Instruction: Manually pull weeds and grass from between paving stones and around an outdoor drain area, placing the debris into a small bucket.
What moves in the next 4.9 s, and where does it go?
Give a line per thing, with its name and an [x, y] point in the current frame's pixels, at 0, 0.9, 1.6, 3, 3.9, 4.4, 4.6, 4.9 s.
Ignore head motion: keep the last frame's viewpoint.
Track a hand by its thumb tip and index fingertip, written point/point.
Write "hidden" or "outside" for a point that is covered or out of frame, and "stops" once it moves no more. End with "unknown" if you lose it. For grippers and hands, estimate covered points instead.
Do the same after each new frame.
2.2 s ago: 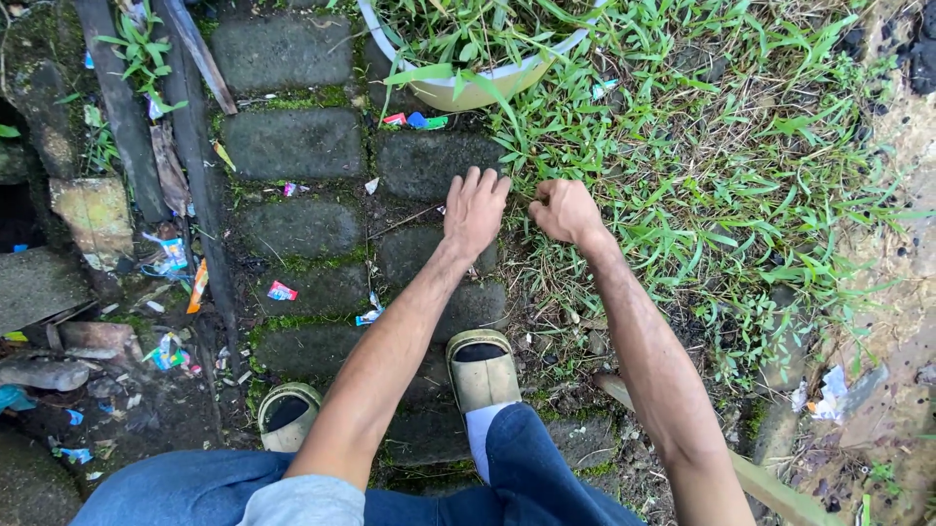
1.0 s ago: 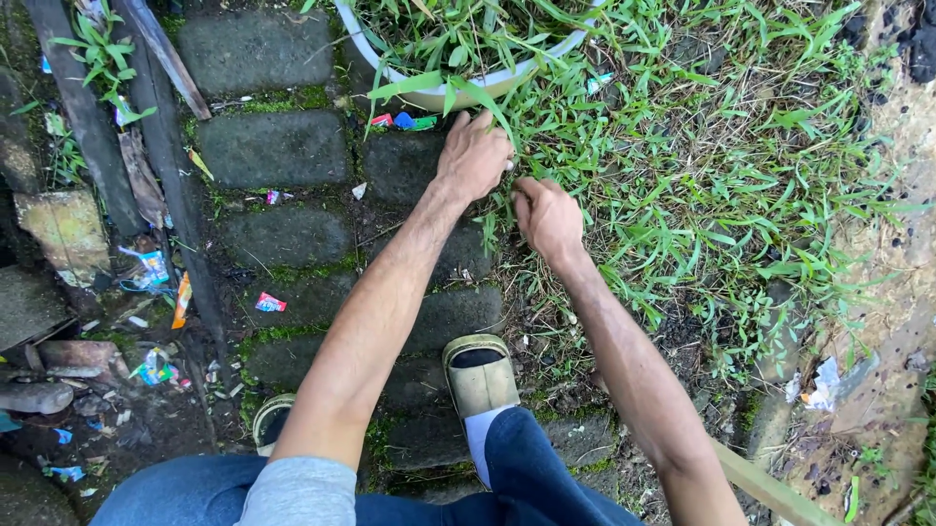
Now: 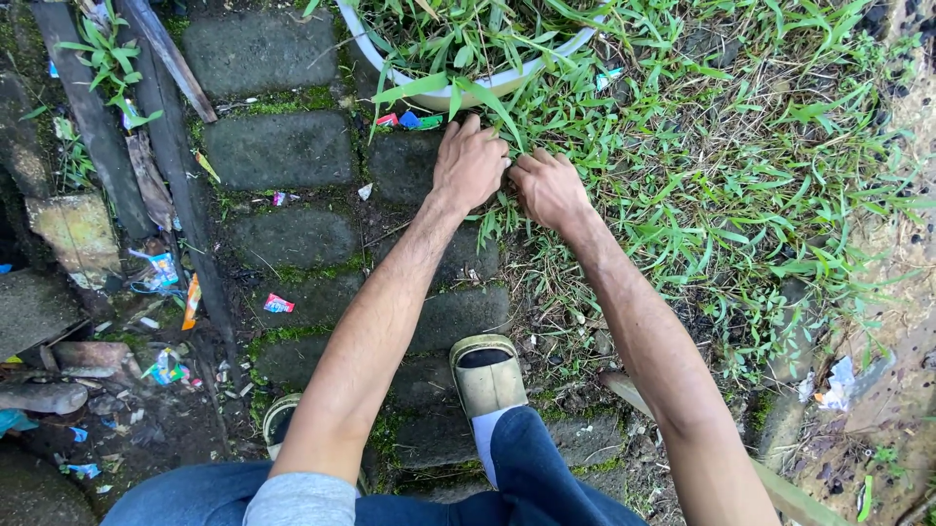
small yellow-green plastic bucket: [468, 45] [468, 45] [468, 45] [468, 45] [468, 45] [468, 45] outside outside
tuft of grass weeds: hidden hidden [519, 178] [540, 167] [626, 78] outside hidden hidden
left hand: [503, 162]/[496, 158] [502, 173]/[498, 168] [500, 178]/[497, 172] [497, 185]/[493, 178] [554, 177]/[553, 166] [453, 104]/[462, 71] [437, 78]/[434, 54] outside
right hand: [523, 187]/[518, 177] [518, 199]/[523, 188] [520, 198]/[526, 198] [547, 173]/[543, 172] [649, 122]/[656, 106] outside outside [518, 59]/outside

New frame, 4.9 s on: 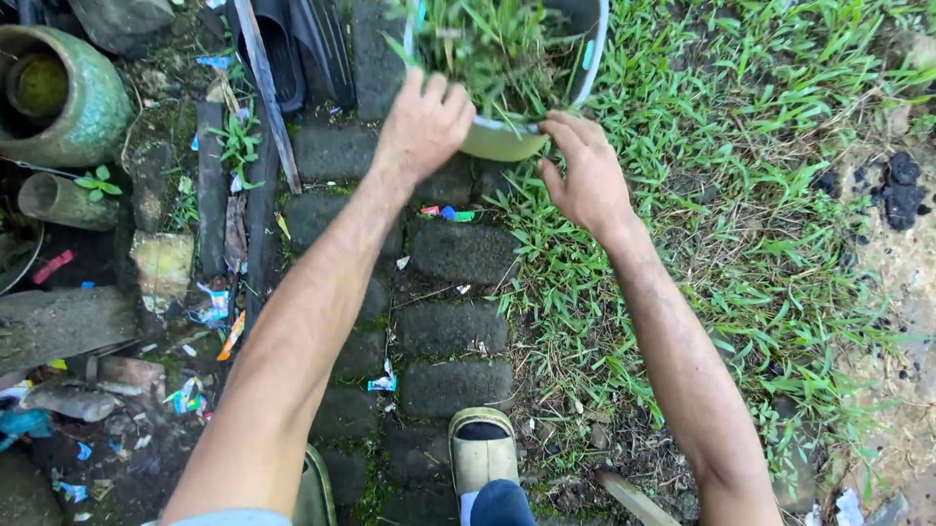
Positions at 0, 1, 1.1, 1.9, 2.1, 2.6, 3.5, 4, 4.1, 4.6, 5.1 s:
small yellow-green plastic bucket: [505, 67] [496, 151] stops
left hand: [458, 114]/[455, 104] [499, 301]/[493, 304] [501, 301]/[495, 304] [504, 288]/[497, 288] [506, 285]/[498, 286] [499, 289]/[492, 291] [500, 291]/[492, 292] [500, 294]/[492, 297] [499, 293]/[491, 295] [498, 297]/[491, 300] [498, 300]/[491, 303]
right hand: [544, 161]/[545, 120] [513, 287]/[523, 272] [518, 283]/[525, 274] [509, 281]/[519, 280] [512, 290]/[517, 287] [520, 286]/[521, 287] [524, 283]/[524, 287] [520, 284]/[527, 282] [523, 288]/[531, 289] [519, 282]/[524, 284] [525, 280]/[531, 283]

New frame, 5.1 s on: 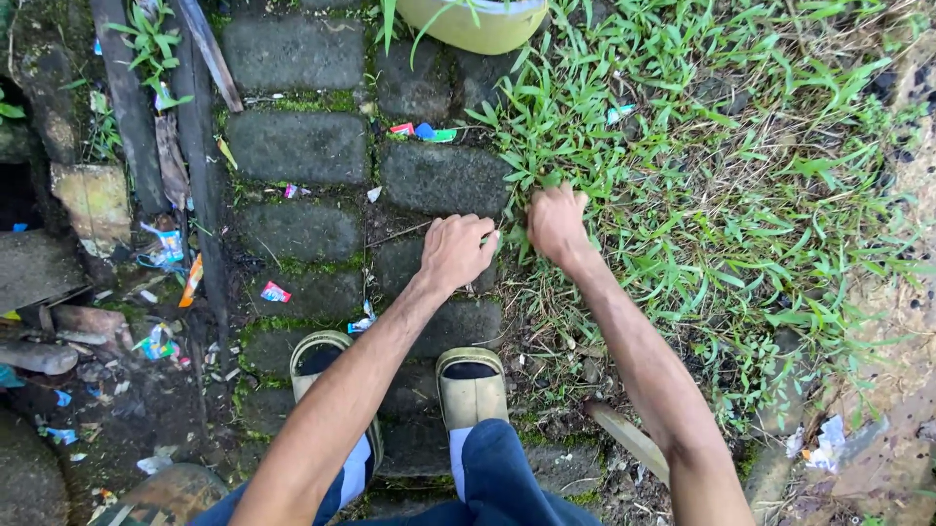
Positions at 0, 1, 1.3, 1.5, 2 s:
small weed clump with roots: [526, 219] [542, 225] [599, 175] [625, 113] outside
left hand: [494, 235]/[487, 237] [500, 234]/[494, 233] [535, 188]/[515, 199] [518, 116]/[500, 114] outside
right hand: [529, 210]/[536, 213] [553, 215]/[561, 226] [612, 187]/[618, 189] [642, 126]/[653, 115] outside

